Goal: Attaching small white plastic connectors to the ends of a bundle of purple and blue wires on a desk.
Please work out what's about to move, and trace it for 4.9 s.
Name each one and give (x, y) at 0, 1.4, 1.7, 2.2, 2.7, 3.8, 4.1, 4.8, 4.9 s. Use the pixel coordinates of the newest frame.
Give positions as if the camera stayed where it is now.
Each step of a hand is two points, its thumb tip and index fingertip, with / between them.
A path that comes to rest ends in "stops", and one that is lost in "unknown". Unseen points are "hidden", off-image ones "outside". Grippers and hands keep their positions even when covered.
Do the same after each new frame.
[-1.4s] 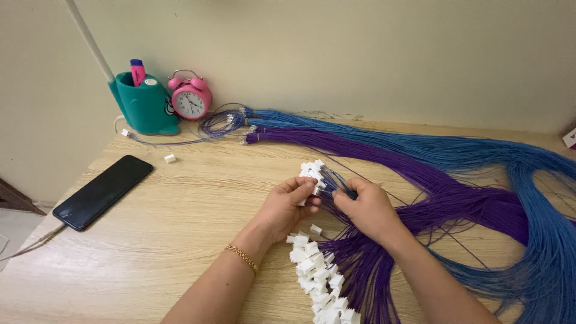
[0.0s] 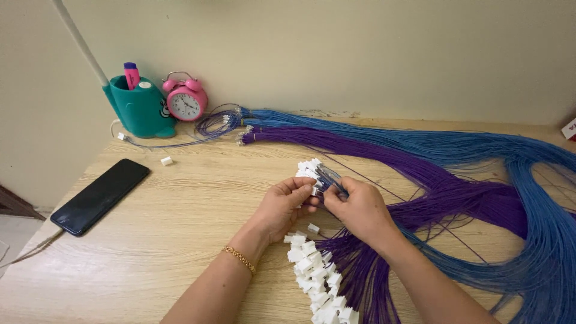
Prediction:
small bunch of blue wires: (337, 187) (337, 183) (339, 181) (337, 174) (334, 185) (334, 177) (334, 184) stops
right hand: (327, 195)/(332, 199) (331, 186)/(331, 184) (332, 183)/(333, 182) (335, 171)/(328, 175) (327, 190)/(330, 187) (332, 177)/(330, 177) (332, 192)/(332, 190) (332, 191)/(334, 189) (329, 195)/(332, 195)

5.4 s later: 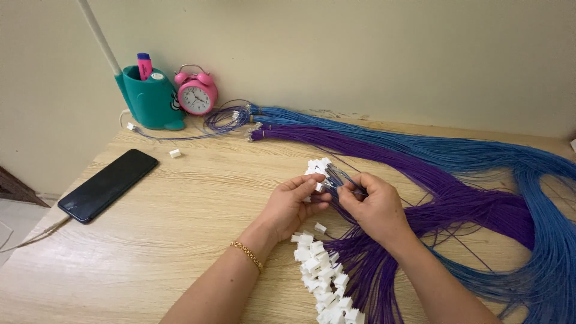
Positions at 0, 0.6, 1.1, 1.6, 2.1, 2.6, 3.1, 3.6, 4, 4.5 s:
left hand: (315, 181)/(323, 177) (315, 172)/(321, 188) (318, 172)/(321, 189) (318, 173)/(321, 189) (318, 174)/(322, 189) (320, 177)/(326, 186) (325, 183)/(325, 192) (318, 178)/(316, 172) (324, 184)/(324, 185) (325, 186)/(325, 187)
right hand: (340, 194)/(344, 193) (338, 195)/(342, 192) (336, 195)/(341, 193) (336, 191)/(339, 190) (334, 193)/(335, 193) (336, 191)/(340, 191) (336, 191)/(338, 191) (346, 177)/(342, 174) (334, 193)/(331, 189) (333, 194)/(330, 191)

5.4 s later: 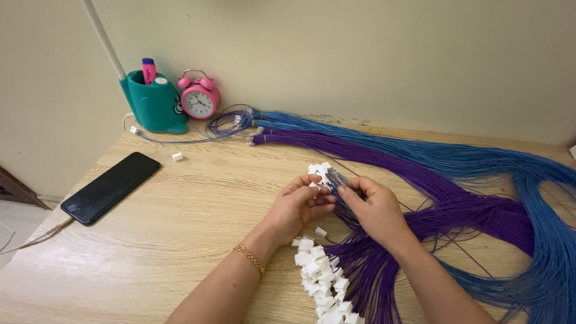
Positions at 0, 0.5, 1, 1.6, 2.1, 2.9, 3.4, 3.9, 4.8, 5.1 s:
right hand: (342, 190)/(341, 191) (340, 192)/(338, 195) (340, 194)/(340, 196) (340, 200)/(342, 201) (339, 199)/(342, 203) (339, 196)/(341, 198) (339, 197)/(341, 198) (341, 183)/(338, 185) (337, 194)/(333, 190) (335, 198)/(333, 198)

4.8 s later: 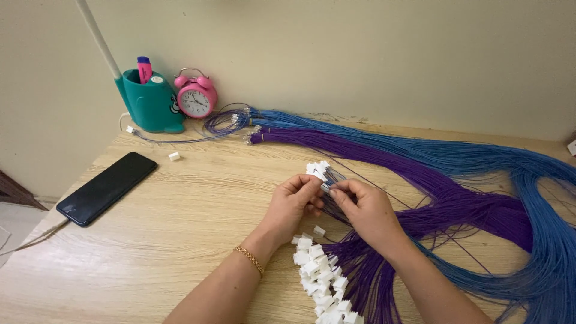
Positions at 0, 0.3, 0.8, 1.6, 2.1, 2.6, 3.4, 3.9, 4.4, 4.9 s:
small bunch of blue wires: (336, 185) (337, 184) (338, 188) (339, 188) (339, 187) (338, 187) (339, 187) (337, 186) (336, 182) (327, 195)
left hand: (319, 181)/(320, 182) (312, 183)/(310, 172) (315, 184)/(321, 174) (316, 185)/(319, 173) (316, 186)/(319, 174) (318, 189)/(322, 178) (322, 190)/(324, 179) (322, 191)/(325, 181) (317, 187)/(316, 173) (324, 241)/(328, 225)
right hand: (335, 192)/(331, 189) (333, 196)/(331, 197) (337, 198)/(337, 202) (339, 199)/(340, 202) (340, 198)/(340, 202) (337, 198)/(337, 201) (334, 196)/(335, 197) (333, 194)/(332, 197) (337, 185)/(330, 183) (333, 196)/(326, 197)

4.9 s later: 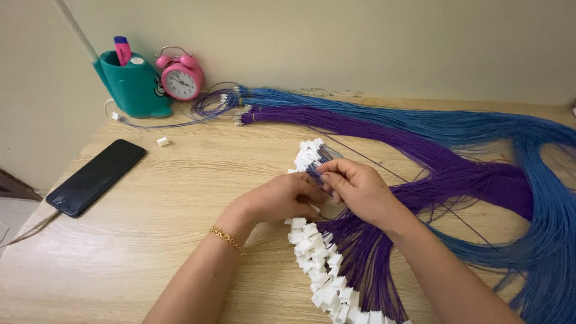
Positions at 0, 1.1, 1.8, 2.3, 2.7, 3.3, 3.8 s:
small bunch of blue wires: (320, 172) (327, 176) (329, 175) (326, 177) (327, 176) (324, 175) (331, 186)
single white connector on purple wire: (315, 209) (311, 176) (312, 177) (313, 178) (313, 178) (314, 179) hidden
left hand: (319, 219)/(323, 203) (306, 175)/(315, 169) (307, 176)/(316, 170) (308, 177)/(317, 171) (309, 176)/(316, 171) (312, 177)/(319, 171) (314, 173)/(310, 168)
right hand: (327, 174)/(320, 174) (328, 181)/(332, 182) (331, 180)/(333, 180) (325, 182)/(329, 181) (325, 180)/(327, 180) (321, 180)/(324, 179) (333, 192)/(324, 188)

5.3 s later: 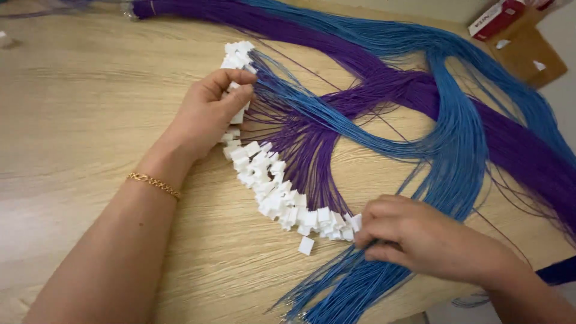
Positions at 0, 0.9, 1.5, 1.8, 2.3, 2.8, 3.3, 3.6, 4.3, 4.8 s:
bunch of white connectors on purple wires: (238, 72) (248, 68) (254, 60) (257, 58) (252, 46) (251, 50) (253, 47) (253, 47) (256, 51) (257, 50)
small bunch of blue wires: (337, 270) (359, 279) (339, 111) (300, 101) (285, 78) (281, 74) (273, 98) (271, 97) (290, 59) (293, 56)
left hand: (251, 90)/(254, 83) (263, 87)/(269, 83) (267, 77)/(273, 72) (267, 65)/(273, 63) (257, 52)/(260, 47) (254, 52)/(255, 47) (259, 55)/(262, 51) (260, 58)/(262, 52) (269, 58)/(271, 55) (268, 59)/(270, 63)
right hand: (362, 257)/(360, 251) (370, 274)/(375, 269) (351, 119)/(359, 133) (311, 104)/(318, 110) (287, 86)/(288, 85) (284, 87)/(281, 98) (272, 111)/(286, 115) (273, 110)/(291, 112) (287, 65)/(295, 87) (285, 60)/(286, 69)

